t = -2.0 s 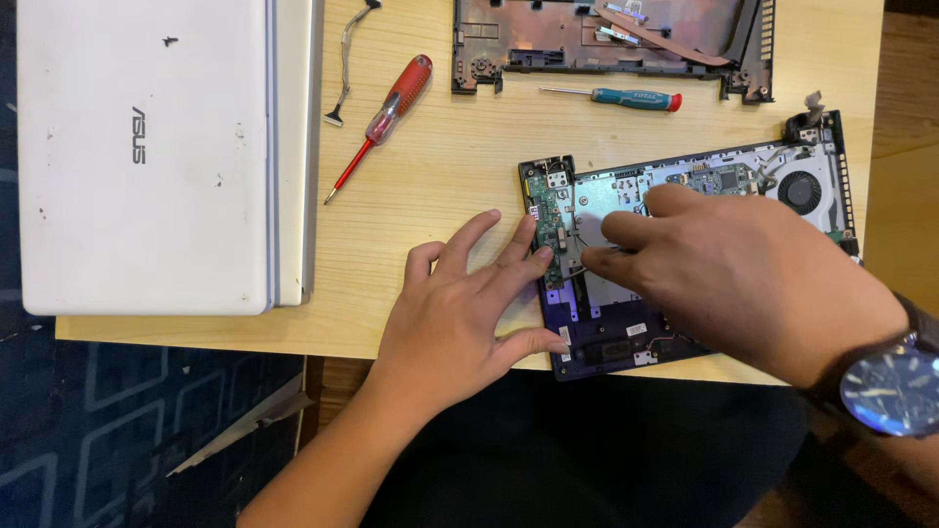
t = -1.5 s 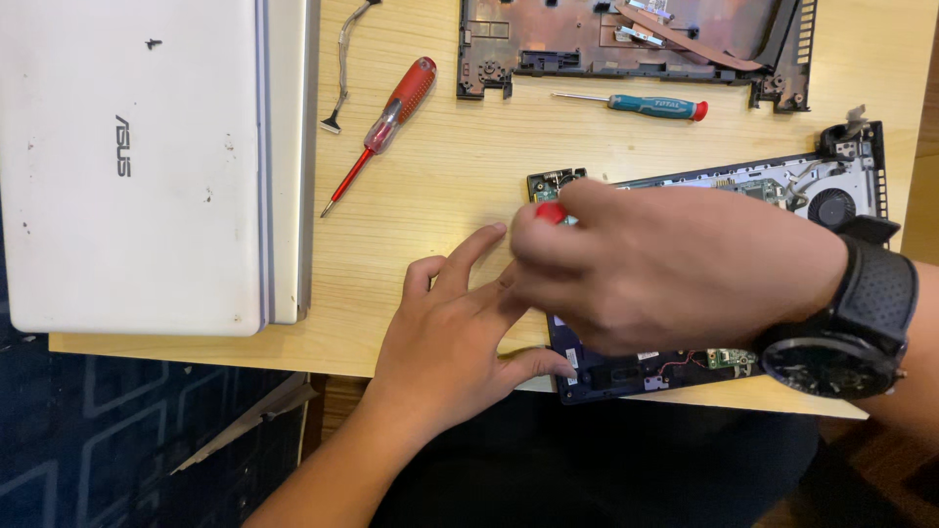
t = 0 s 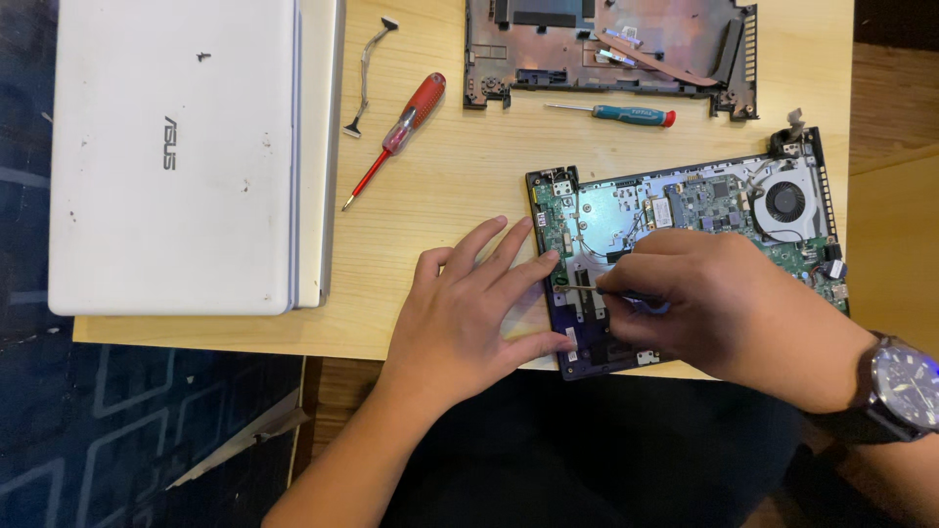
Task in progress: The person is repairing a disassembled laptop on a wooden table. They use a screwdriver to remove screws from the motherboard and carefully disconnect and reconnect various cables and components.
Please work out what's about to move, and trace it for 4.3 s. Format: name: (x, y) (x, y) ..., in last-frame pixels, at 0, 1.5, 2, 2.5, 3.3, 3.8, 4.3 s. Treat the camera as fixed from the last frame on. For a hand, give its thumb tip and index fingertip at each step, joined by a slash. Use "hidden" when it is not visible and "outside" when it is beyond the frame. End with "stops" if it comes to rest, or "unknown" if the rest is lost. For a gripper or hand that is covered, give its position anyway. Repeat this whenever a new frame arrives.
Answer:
teal screwdriver with red cap: (631, 295) hidden (623, 289) (623, 284) (621, 278) hidden hidden
right hand: (607, 320)/(603, 301) (626, 310)/(641, 336) (596, 291)/(662, 309) (595, 292)/(663, 300) (590, 285)/(663, 302) (594, 289)/(650, 307) (582, 307)/(589, 323)

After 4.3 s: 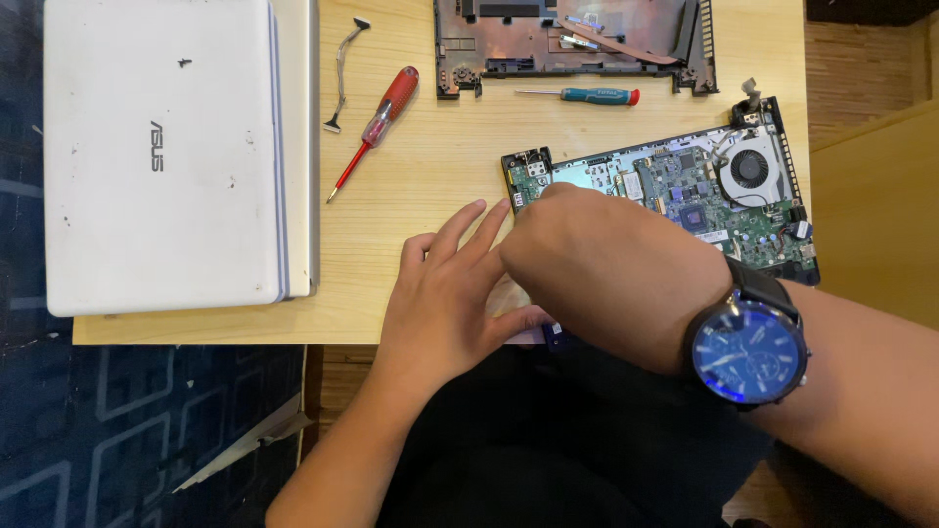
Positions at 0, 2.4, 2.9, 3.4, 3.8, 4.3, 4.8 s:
teal screwdriver with red cap: hidden (599, 245) (617, 271) (613, 314) (609, 318) (592, 300) (577, 285)
left hand: (549, 312)/(525, 238) (580, 248)/(590, 221) (589, 261)/(615, 227) (551, 319)/(536, 216) (550, 322)/(533, 215) (550, 322)/(527, 210) (552, 322)/(529, 220)

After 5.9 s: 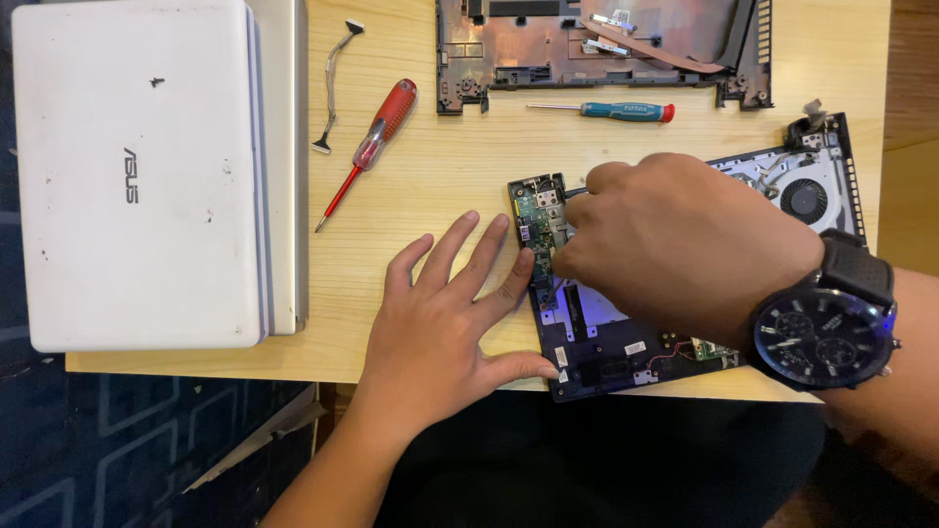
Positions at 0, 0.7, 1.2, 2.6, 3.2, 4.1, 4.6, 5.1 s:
teal screwdriver with red cap: hidden (610, 337) (607, 342) hidden (602, 156) stops
teal screwdriver with red cap: (613, 110) (613, 110) (613, 110) (613, 110) (606, 101) (639, 300) (610, 312) (580, 323)
right hand: (601, 262)/(608, 282) (660, 340)/(589, 292) (623, 357)/(583, 317) (560, 269)/(569, 289) (637, 119)/(632, 99) (589, 285)/(621, 305) (571, 338)/(521, 309) (587, 344)/(527, 299)

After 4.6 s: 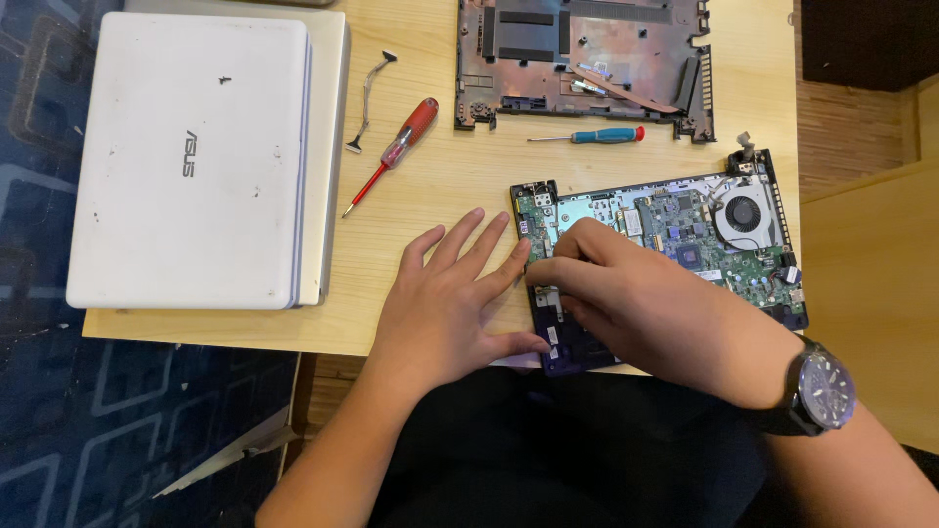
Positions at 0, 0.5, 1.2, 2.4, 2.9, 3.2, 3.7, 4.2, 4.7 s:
teal screwdriver with red cap: (597, 282) (573, 291) hidden (583, 290) (579, 295) (577, 298) (573, 303) (573, 296) (584, 294)
right hand: (567, 302)/(526, 278) (579, 309)/(532, 269) (556, 292)/(564, 272) (554, 301)/(581, 254) (542, 296)/(583, 281) (572, 315)/(522, 251) (597, 320)/(532, 284) (579, 315)/(535, 267) (552, 313)/(559, 246)

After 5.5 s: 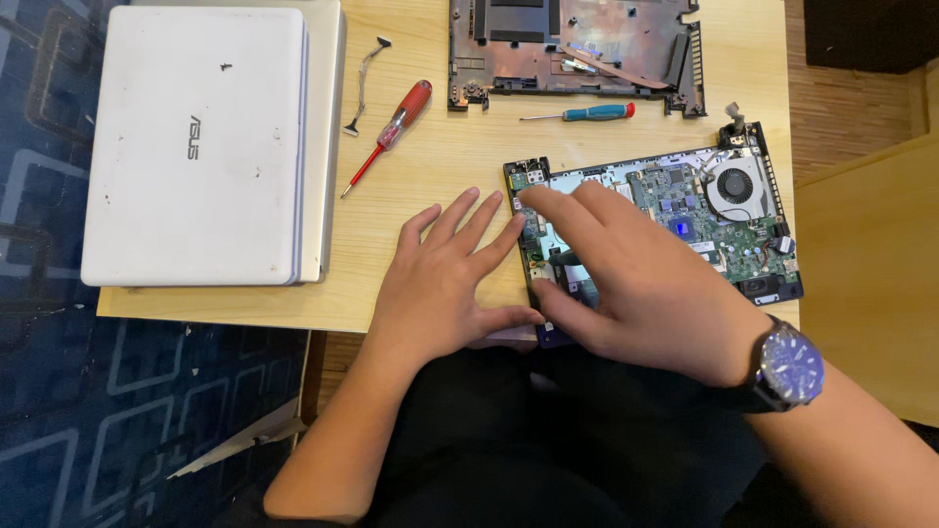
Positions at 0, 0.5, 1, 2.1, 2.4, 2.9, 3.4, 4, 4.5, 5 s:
teal screwdriver with red cap: (563, 257) (625, 276) (681, 273) (670, 272) (673, 273) (685, 275) (690, 275) (687, 278) stops
small green circuit board: (530, 217) (530, 217) (530, 217) (530, 217) (530, 217) (530, 217) (535, 208) (517, 185) (523, 190) (477, 190)
left hand: (538, 320)/(524, 217) (531, 287)/(521, 224) (537, 256)/(526, 258) (378, 168)/(350, 137) (187, 133)/(169, 111) (549, 277)/(526, 185) (532, 252)/(534, 239) (509, 211)/(526, 190) (519, 196)/(529, 179) (484, 159)/(486, 135)
right hand: (537, 287)/(522, 195) (616, 276)/(615, 250) (671, 258)/(687, 245) (662, 262)/(680, 249) (667, 265)/(681, 250) (679, 260)/(696, 250) (683, 260)/(699, 250) (679, 263)/(693, 253) stops

